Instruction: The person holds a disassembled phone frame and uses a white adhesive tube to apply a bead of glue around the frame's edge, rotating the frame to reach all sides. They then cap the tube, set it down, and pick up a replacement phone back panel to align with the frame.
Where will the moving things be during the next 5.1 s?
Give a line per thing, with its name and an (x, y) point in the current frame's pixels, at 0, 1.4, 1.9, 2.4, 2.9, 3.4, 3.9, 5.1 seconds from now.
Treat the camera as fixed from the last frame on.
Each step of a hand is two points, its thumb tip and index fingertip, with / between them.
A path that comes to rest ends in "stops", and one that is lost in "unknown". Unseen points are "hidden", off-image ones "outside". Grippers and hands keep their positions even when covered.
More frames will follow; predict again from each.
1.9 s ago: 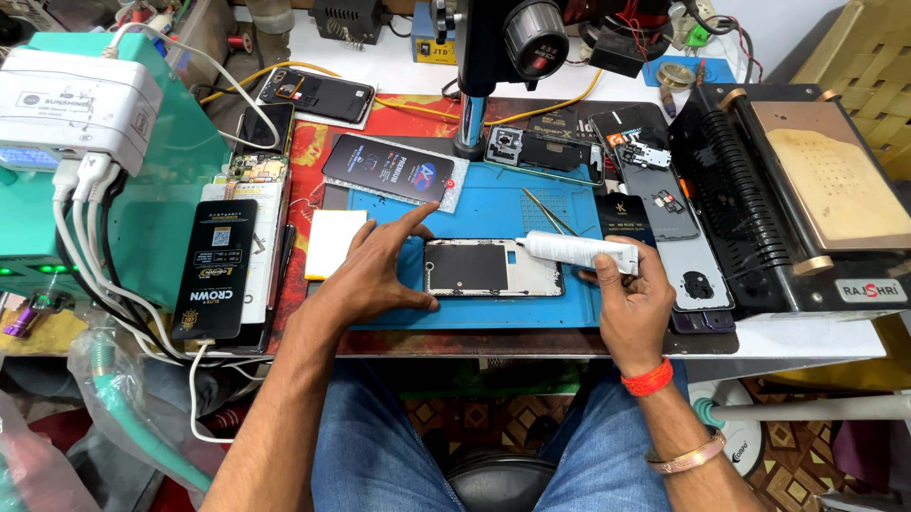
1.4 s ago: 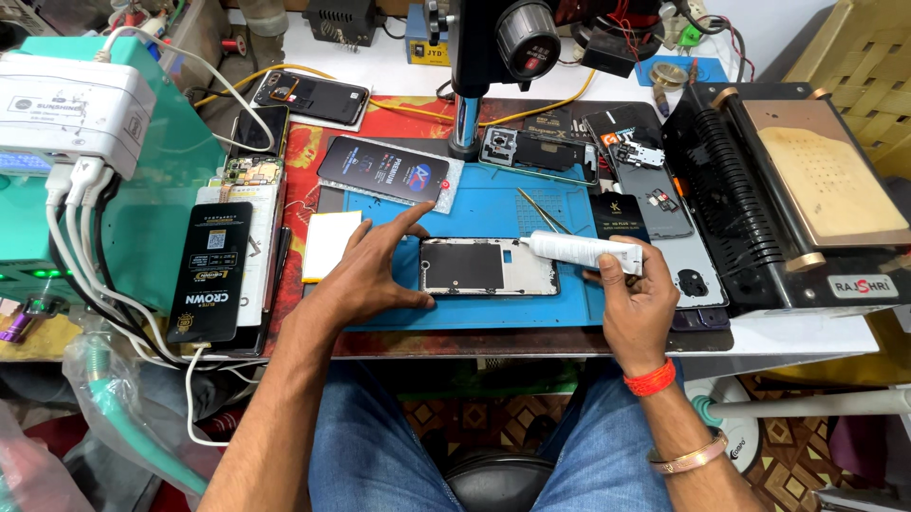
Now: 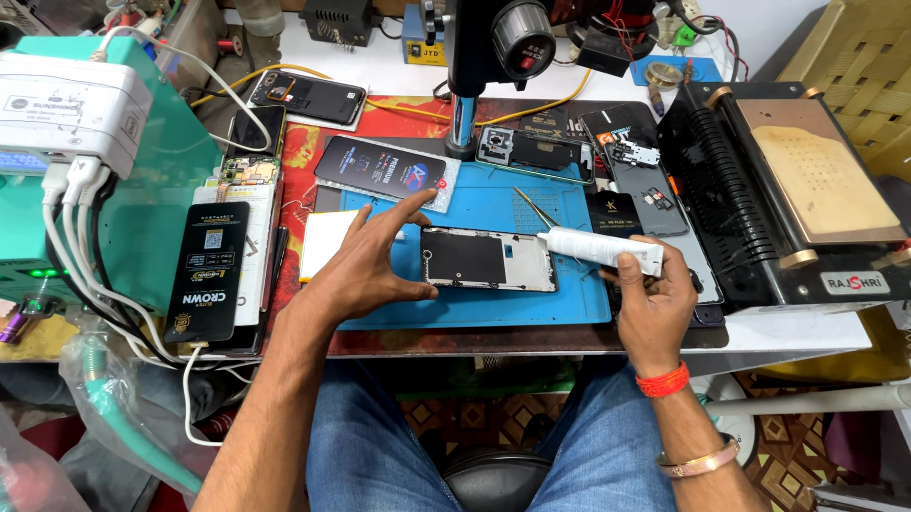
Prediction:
black and silver phone frame: (488, 259) (490, 257) (489, 255) (488, 252) (492, 251) (473, 242) stops
white adhesive tube: (602, 250) (611, 254) (606, 254) (614, 255) (613, 256) (590, 246) stops
left hand: (433, 302)/(433, 189) (436, 298)/(436, 182) (437, 296)/(437, 180) (440, 292)/(437, 174) (447, 292)/(444, 171) (436, 274)/(424, 149) stops
right hand: (623, 256)/(629, 242) (631, 258)/(637, 245) (627, 258)/(633, 244) (635, 259)/(641, 246) (634, 262)/(640, 248) (615, 248)/(618, 233) (605, 243)/(607, 233) (607, 245)/(607, 236)

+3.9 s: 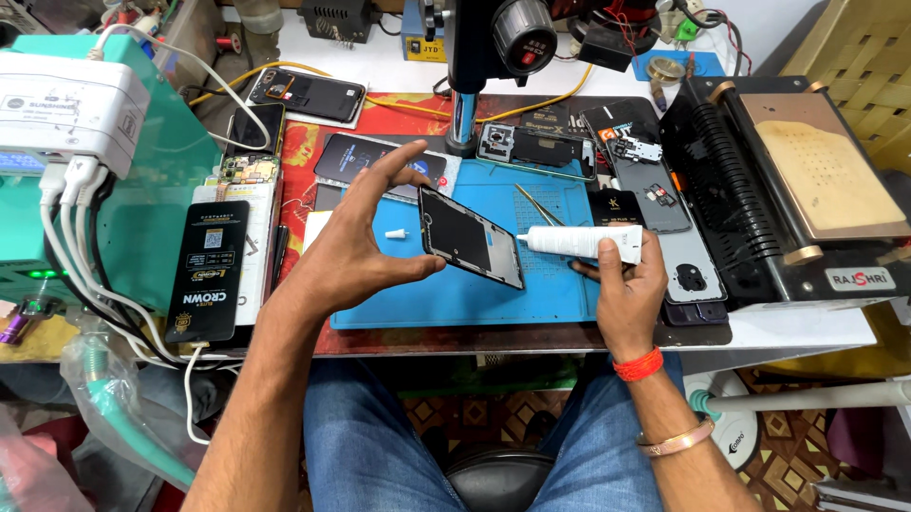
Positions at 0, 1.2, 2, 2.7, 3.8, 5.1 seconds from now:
white adhesive tube: (582, 243) (585, 246) (585, 248) (586, 250) (588, 255) (592, 263)
right hand: (607, 240)/(609, 230) (609, 242)/(609, 233) (610, 244)/(609, 235) (611, 246)/(610, 236) (613, 250)/(614, 241) (617, 258)/(619, 249)

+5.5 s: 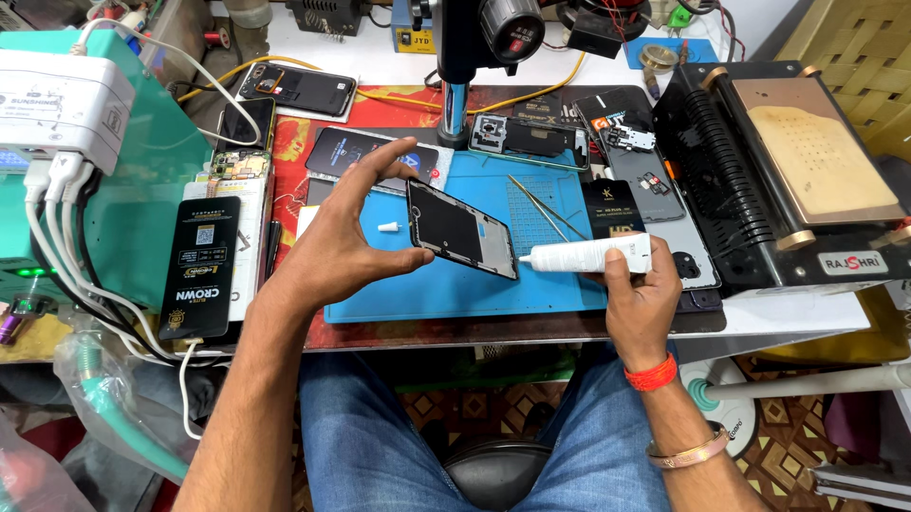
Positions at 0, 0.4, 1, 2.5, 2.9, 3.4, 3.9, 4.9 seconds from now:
black and silver phone frame: (464, 230) (464, 230) (465, 231) (464, 231) (465, 232) (465, 231) (461, 232) (490, 251)
white adhesive tube: (588, 256) (589, 259) (588, 255) (591, 270) (590, 271) (592, 271) (587, 269) (522, 272)
left hand: (429, 265)/(411, 139) (429, 265)/(411, 139) (429, 266)/(411, 140) (426, 265)/(412, 141) (426, 266)/(413, 142) (426, 266)/(413, 141) (422, 266)/(410, 144) (433, 303)/(406, 207)
right hand: (613, 250)/(616, 241) (614, 252)/(618, 246) (613, 249)/(617, 241) (615, 259)/(617, 253) (613, 261)/(616, 256) (615, 261)/(618, 255) (611, 261)/(615, 254) (551, 271)/(549, 256)

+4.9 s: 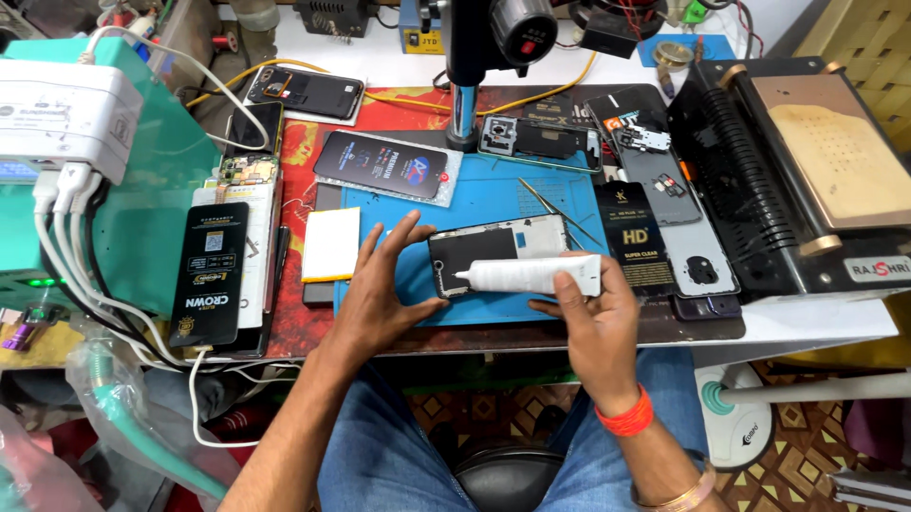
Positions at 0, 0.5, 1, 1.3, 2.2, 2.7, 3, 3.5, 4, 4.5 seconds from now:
right hand: (563, 276)/(561, 260) (542, 278)/(542, 259) stops

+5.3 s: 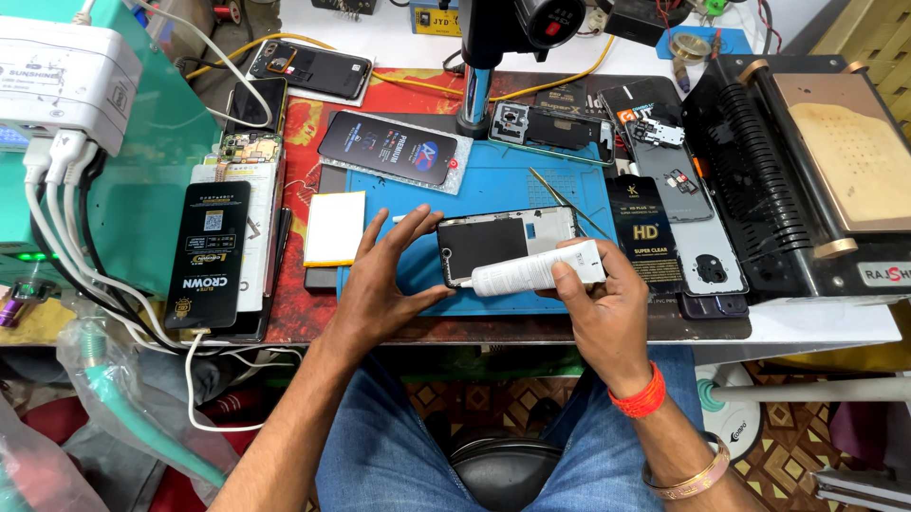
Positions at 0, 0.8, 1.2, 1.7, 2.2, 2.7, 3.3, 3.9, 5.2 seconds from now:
white adhesive tube: (535, 272) (543, 270) (539, 271) (542, 269) (544, 269) (551, 268) (552, 268) (559, 267) (551, 268)
right hand: (558, 265)/(556, 252) (565, 263)/(564, 250) (561, 265)/(560, 251) (564, 263)/(562, 248) (566, 262)/(565, 248) (572, 262)/(570, 248) stops

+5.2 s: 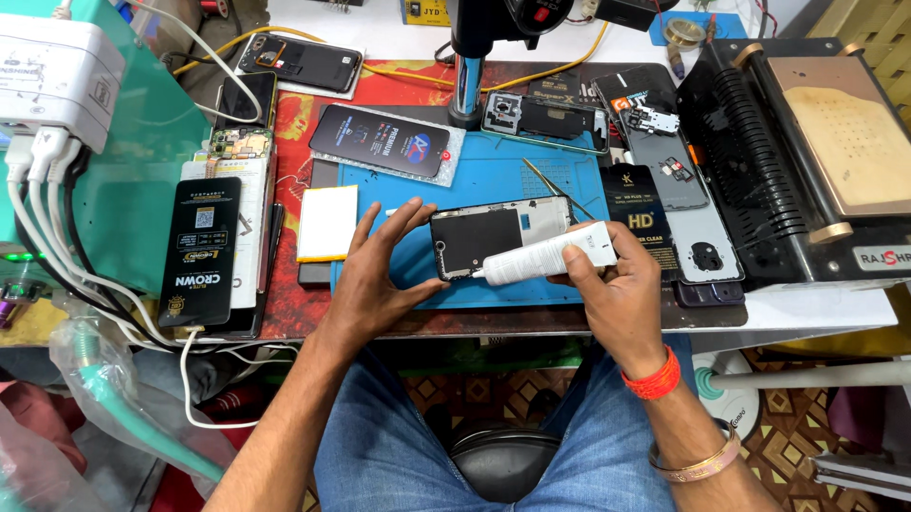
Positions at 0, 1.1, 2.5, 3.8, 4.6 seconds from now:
white adhesive tube: (547, 259) (570, 255) (582, 252) (587, 252) (593, 251)
right hand: (570, 249)/(567, 236) (593, 245)/(591, 233) (605, 241)/(603, 231) (611, 241)/(610, 229) (617, 239)/(615, 228)

